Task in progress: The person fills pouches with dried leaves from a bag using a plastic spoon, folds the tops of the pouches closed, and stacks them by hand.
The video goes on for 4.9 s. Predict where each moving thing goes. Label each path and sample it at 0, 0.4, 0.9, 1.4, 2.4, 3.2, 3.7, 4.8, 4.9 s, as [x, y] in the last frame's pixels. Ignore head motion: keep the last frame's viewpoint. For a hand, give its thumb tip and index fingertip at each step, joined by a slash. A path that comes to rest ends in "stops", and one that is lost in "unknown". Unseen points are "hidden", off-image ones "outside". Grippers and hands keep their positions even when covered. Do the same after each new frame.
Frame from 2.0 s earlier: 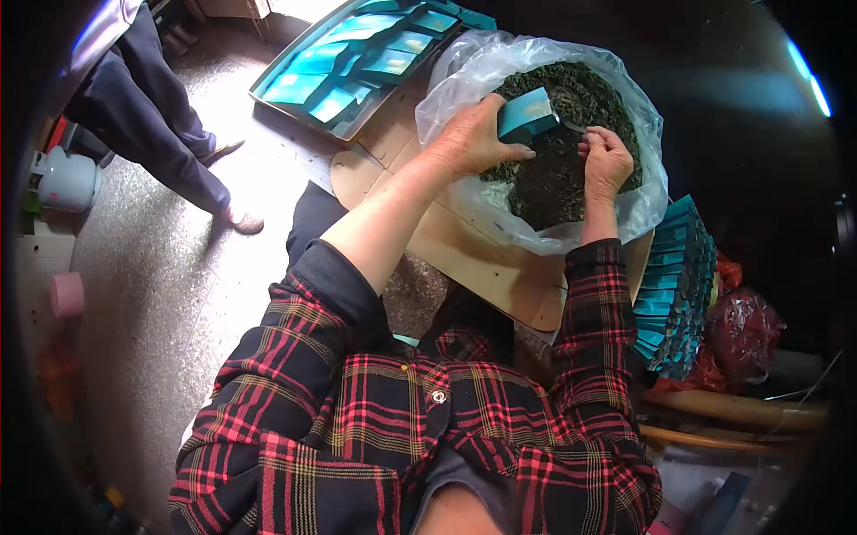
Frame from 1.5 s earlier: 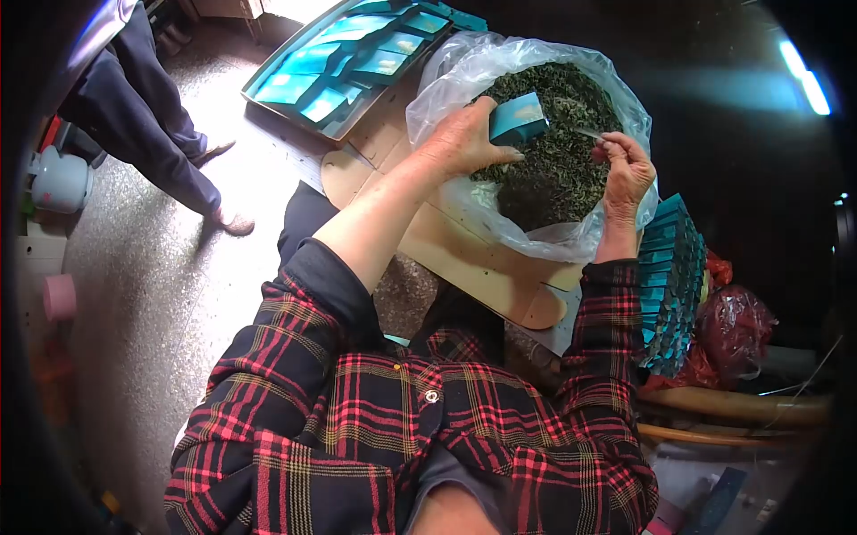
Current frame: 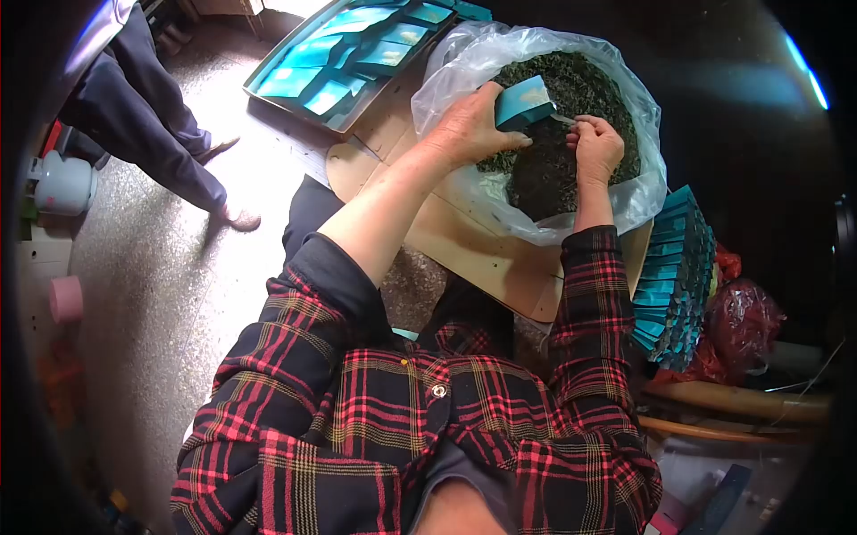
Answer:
teal foil pouch: [524, 104] [525, 107] [523, 114] [537, 120] [522, 110] [522, 113] [522, 114] [532, 118] [532, 123]
clear plastic spoon: [562, 119] [593, 114] [584, 131] [581, 130] [574, 128] [593, 120] [577, 107] [533, 174] [521, 195]
left hand: [525, 146]/[499, 100] [524, 146]/[505, 100] [527, 153]/[508, 107] [538, 163]/[524, 113] [526, 154]/[503, 102] unknown
right hand: [581, 123]/[574, 116] [608, 123]/[603, 117] [607, 135]/[602, 130] [590, 107]/[578, 106] [604, 141]/[595, 136] [615, 130]/[608, 124] [604, 122]/[599, 113] [565, 171]/[564, 158] [574, 158]/[578, 141]

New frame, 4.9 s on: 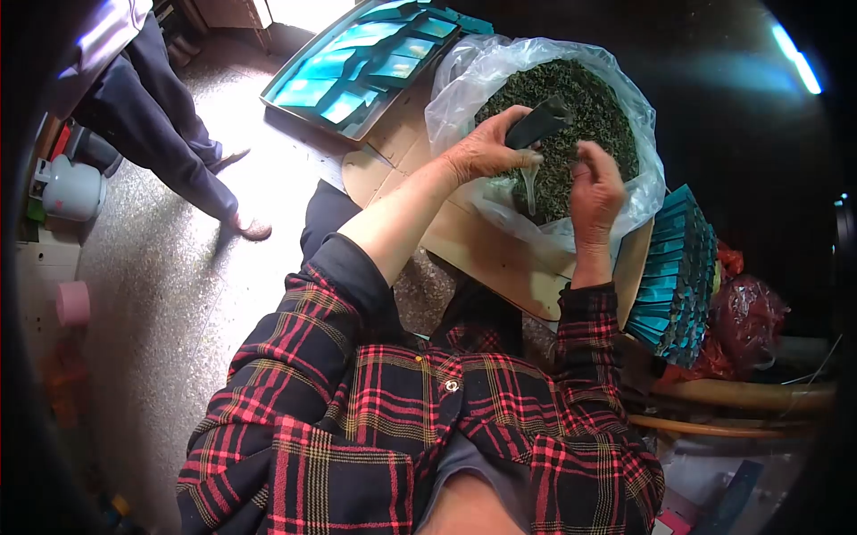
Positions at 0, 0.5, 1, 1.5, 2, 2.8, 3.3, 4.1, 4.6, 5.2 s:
teal foil pouch: [536, 126] [550, 121] [547, 124] [549, 135] [553, 140] [576, 147] [570, 163] [699, 187] [695, 178] [691, 174]
left hand: [541, 162]/[538, 125] [541, 168]/[544, 139] [545, 168]/[548, 163] [538, 173]/[551, 166] [537, 177]/[546, 175] [557, 182]/[568, 145] [552, 211]/[566, 174] [542, 193]/[567, 149] stops
right hand: [576, 158]/[578, 142] [578, 120]/[578, 112] [597, 114]/[592, 91] [612, 121]/[604, 100] [612, 137]/[608, 120] [615, 151]/[611, 138] [610, 169]/[609, 160] [715, 184]/[714, 183] [715, 176]/[714, 175] [707, 169]/[708, 169]

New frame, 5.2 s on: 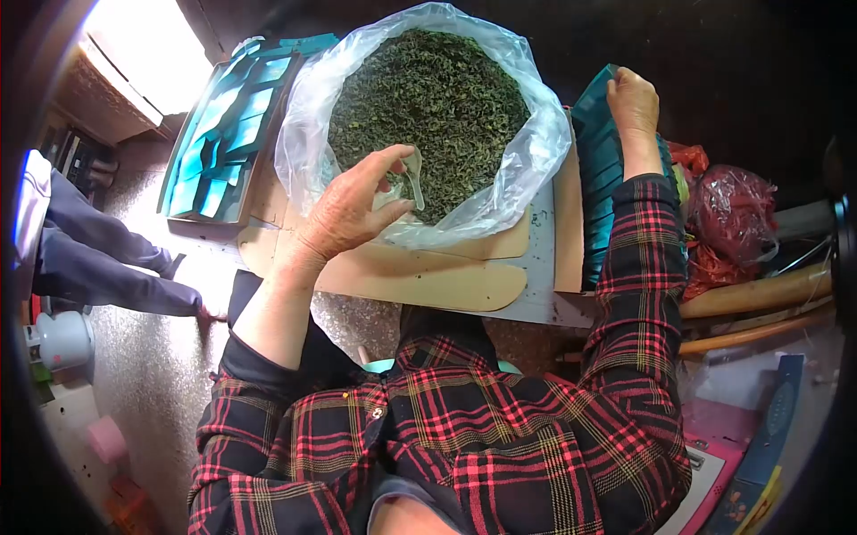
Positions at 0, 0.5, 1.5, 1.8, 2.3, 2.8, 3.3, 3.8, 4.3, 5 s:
teal foil pouch: hidden hidden hidden hidden [184, 178] [216, 123] [362, 130] [352, 182] [367, 159] [367, 173]
left hand: [406, 207]/[412, 148] [405, 212]/[414, 155] [380, 205]/[380, 161] [218, 162]/[204, 151] [189, 194]/[182, 193] [188, 160]/[187, 157] [310, 140]/[310, 145] [343, 154]/[342, 155] [360, 180]/[328, 122] [376, 198]/[364, 147]
right hand: [612, 77]/[614, 76] [603, 89]/[603, 87] [591, 108]/[593, 104] [580, 109]/[578, 91] [503, 126]/[494, 111] [397, 191]/[376, 184] [400, 197]/[388, 189] [354, 171]/[324, 162] [398, 156]/[388, 157] [388, 200]/[361, 168]

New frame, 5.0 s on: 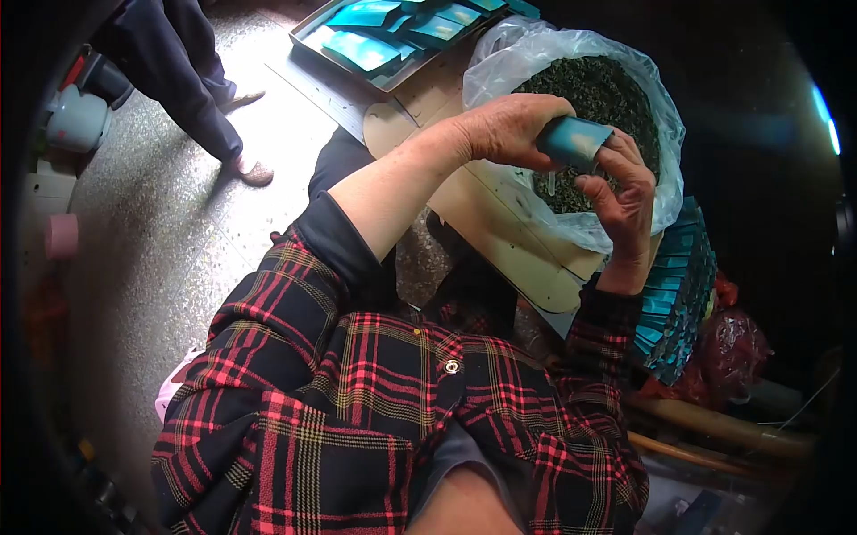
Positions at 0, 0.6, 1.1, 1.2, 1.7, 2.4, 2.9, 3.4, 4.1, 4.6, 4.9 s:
teal foil pouch: [573, 143] [572, 116] [558, 75] [555, 74] [557, 79] [567, 119] [568, 125] [565, 111] [561, 111] [562, 114] [565, 118]
clear plastic spoon: [552, 182] [552, 182] [588, 153] [588, 159] [556, 137] [623, 141] [612, 133] [623, 144] [602, 131] [619, 131] [606, 123]
left hand: [554, 164]/[573, 122] [556, 150]/[567, 105] [554, 118]/[554, 74] [551, 118]/[552, 66] [551, 123]/[552, 75] [551, 142]/[544, 108] [548, 147]/[543, 113] [550, 138]/[537, 106] stops
right hand: [584, 175]/[589, 139] [584, 181]/[583, 155] [584, 165]/[582, 157] [601, 163]/[596, 162] [577, 135]/[569, 133] [640, 154]/[635, 145] [625, 137]/[614, 134] [647, 152]/[640, 151] [614, 135]/[608, 132] [639, 140]/[632, 134] [619, 127]/[611, 126]

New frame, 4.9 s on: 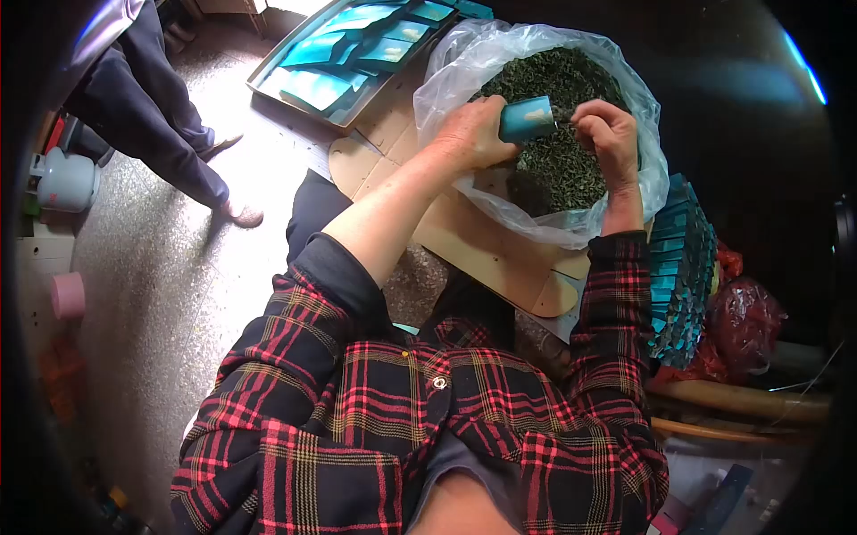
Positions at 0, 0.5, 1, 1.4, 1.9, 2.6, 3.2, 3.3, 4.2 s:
clear plastic spoon: [565, 119] [584, 117] [553, 124] [575, 122] [578, 127] [554, 110] [542, 103] [564, 97] [575, 115]
right hand: [584, 118]/[575, 119] [613, 123]/[605, 123] [570, 122]/[562, 120] [597, 126]/[592, 118] [607, 130]/[598, 125] [579, 106]/[572, 107] [568, 108]/[562, 110] [594, 108]/[586, 108] [595, 122]/[587, 118]

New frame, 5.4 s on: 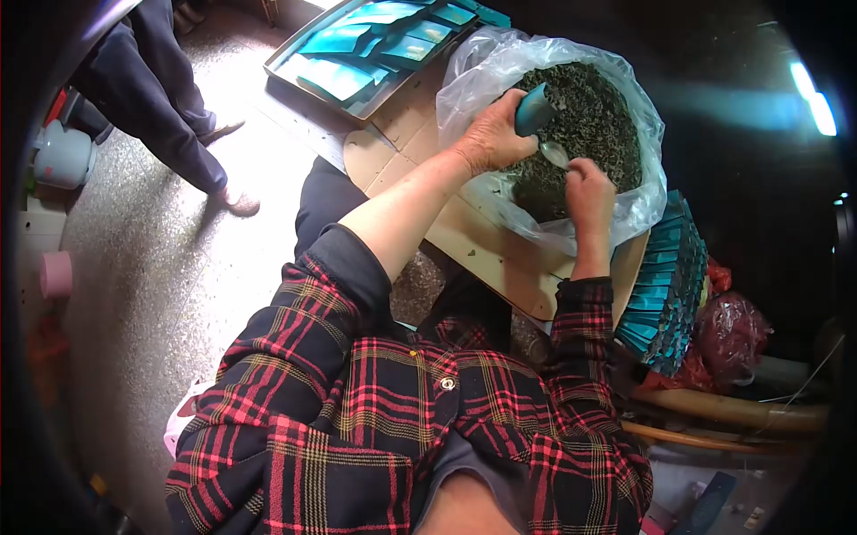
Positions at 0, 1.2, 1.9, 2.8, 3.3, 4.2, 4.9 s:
teal foil pouch: [534, 111] [564, 127] [551, 130] [547, 132] [548, 138] [566, 126] [553, 114]
clear plastic spoon: [557, 158] [534, 190] stops
left hand: [532, 139]/[529, 104] [547, 157]/[558, 136] [558, 146]/[559, 167] [520, 90]/[561, 164] [531, 97]/[557, 169] [558, 146]/[552, 141] [537, 145]/[522, 107]
right hand: [581, 166]/[577, 161] [596, 125]/[597, 117] [601, 123]/[595, 99] [609, 113]/[603, 88] [589, 122]/[589, 100] [594, 130]/[593, 111] [587, 133]/[591, 124]

